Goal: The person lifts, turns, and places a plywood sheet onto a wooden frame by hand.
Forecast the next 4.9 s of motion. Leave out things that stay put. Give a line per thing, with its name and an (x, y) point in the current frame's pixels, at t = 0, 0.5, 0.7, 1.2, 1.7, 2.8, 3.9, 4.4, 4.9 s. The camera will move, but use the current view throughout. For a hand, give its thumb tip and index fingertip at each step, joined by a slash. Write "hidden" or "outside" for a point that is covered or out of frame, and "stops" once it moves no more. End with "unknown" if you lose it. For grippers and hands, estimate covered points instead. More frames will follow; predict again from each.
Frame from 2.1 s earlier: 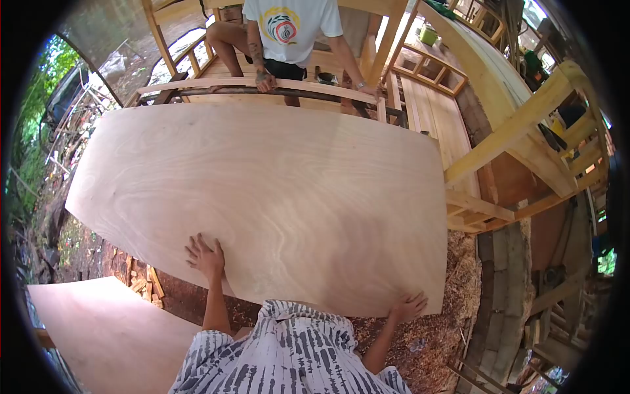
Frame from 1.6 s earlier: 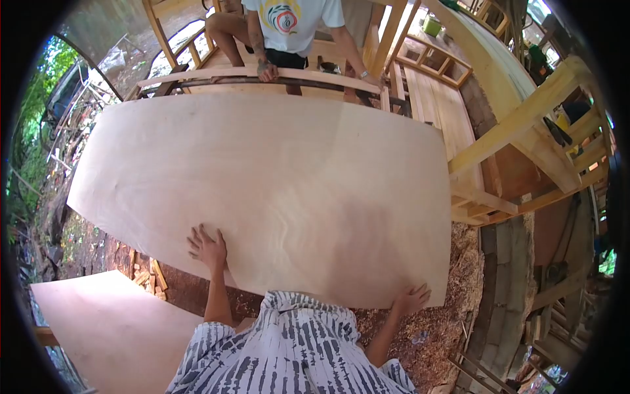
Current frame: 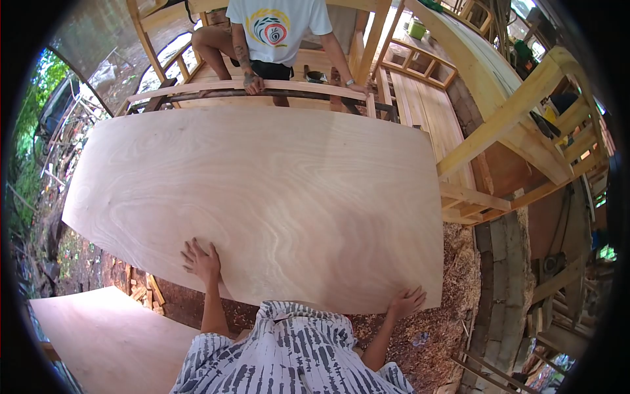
large plywood sheet: (266, 199) (267, 199) (267, 199) (268, 199) (269, 198) (274, 199) (295, 200) (263, 208) (261, 216)

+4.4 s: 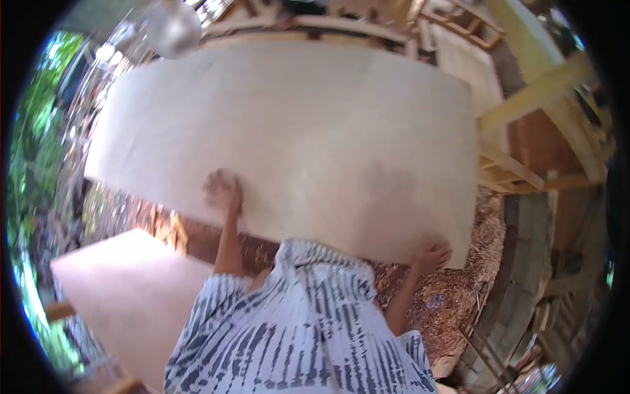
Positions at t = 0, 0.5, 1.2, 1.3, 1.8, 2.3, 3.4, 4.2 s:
large plywood sheet: (290, 138) (290, 149) (270, 144) (270, 145) (307, 134) (319, 134) (267, 136) (292, 138)
left hand: (236, 178)/(215, 172) (224, 228)/(225, 224) (224, 230)/(227, 228) (216, 235)/(220, 233) (212, 228)/(215, 221) (217, 221)/(221, 222) (220, 233)/(227, 238) (173, 242)/(170, 248)
right hand: (433, 242)/(447, 242) (433, 240)/(448, 240) (436, 243)/(449, 243) (436, 242)/(450, 241) (434, 245)/(449, 245) (436, 244)/(450, 245) (436, 242)/(450, 242) (199, 216)/(197, 202)

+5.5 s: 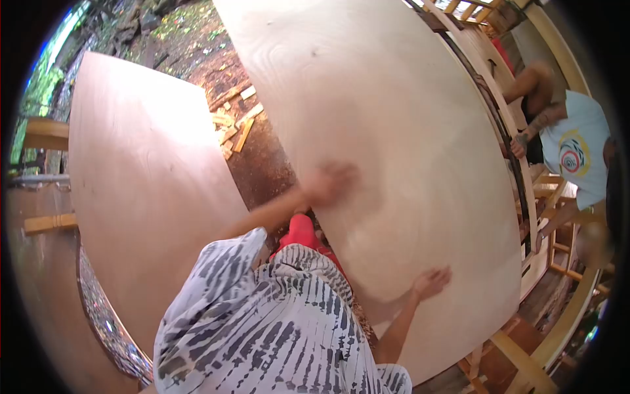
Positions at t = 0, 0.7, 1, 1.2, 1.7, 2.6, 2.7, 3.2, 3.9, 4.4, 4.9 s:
large plywood sheet: (394, 177) (394, 177) (394, 177) (394, 177) (394, 177) (367, 92) (368, 89) (375, 85) (373, 79) (363, 74) (365, 76)
left hand: (343, 193)/(354, 179) (346, 157)/(357, 141) (243, 48)/(238, 45) (315, 120)/(329, 105) (249, 28)/(245, 18) (195, 101)/(191, 103) (201, 120)/(198, 126) (238, 68)/(234, 70) (264, 60)/(236, 60) stops
right hand: (438, 268)/(449, 267) (437, 288)/(447, 292) (408, 270)/(414, 283) (393, 244)/(398, 257) (390, 239)/(401, 254) (389, 239)/(400, 253) (388, 240)/(399, 255) (388, 242)/(398, 255) (387, 243)/(398, 258) (384, 238)/(395, 252) (385, 241)/(395, 254)

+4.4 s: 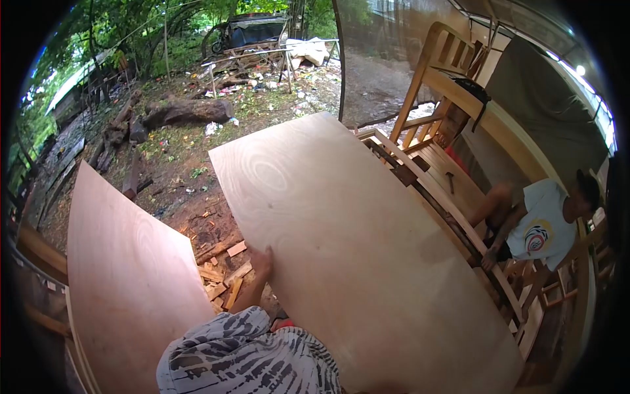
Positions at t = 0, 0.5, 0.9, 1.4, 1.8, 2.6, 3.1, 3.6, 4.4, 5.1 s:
right hand: (395, 383)/(406, 389) (396, 383)/(406, 389) (396, 384)/(407, 390) (403, 387)/(408, 392) (398, 361)/(390, 369) (340, 349)/(345, 350) (340, 346)/(340, 353) (353, 338)/(349, 341) (359, 334)/(360, 332) (349, 338)/(353, 338)

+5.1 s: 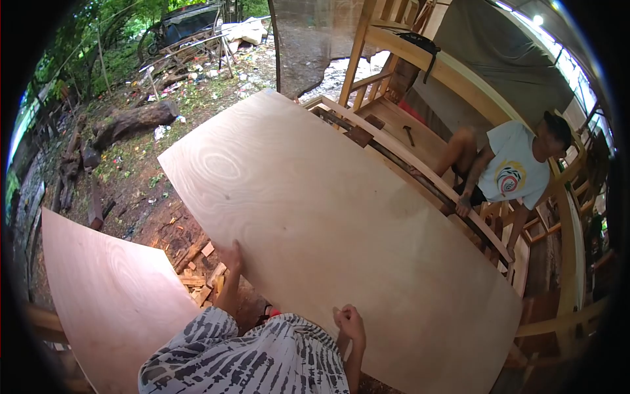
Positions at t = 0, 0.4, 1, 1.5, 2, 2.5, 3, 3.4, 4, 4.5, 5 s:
large plywood sheet: (343, 233) (343, 232) (343, 232) (380, 261) (389, 266) (388, 264) stops
right hand: (339, 313)/(342, 312) (349, 308)/(348, 309) (349, 309)/(347, 306) (384, 329)/(390, 327) (391, 343)/(403, 344) stops

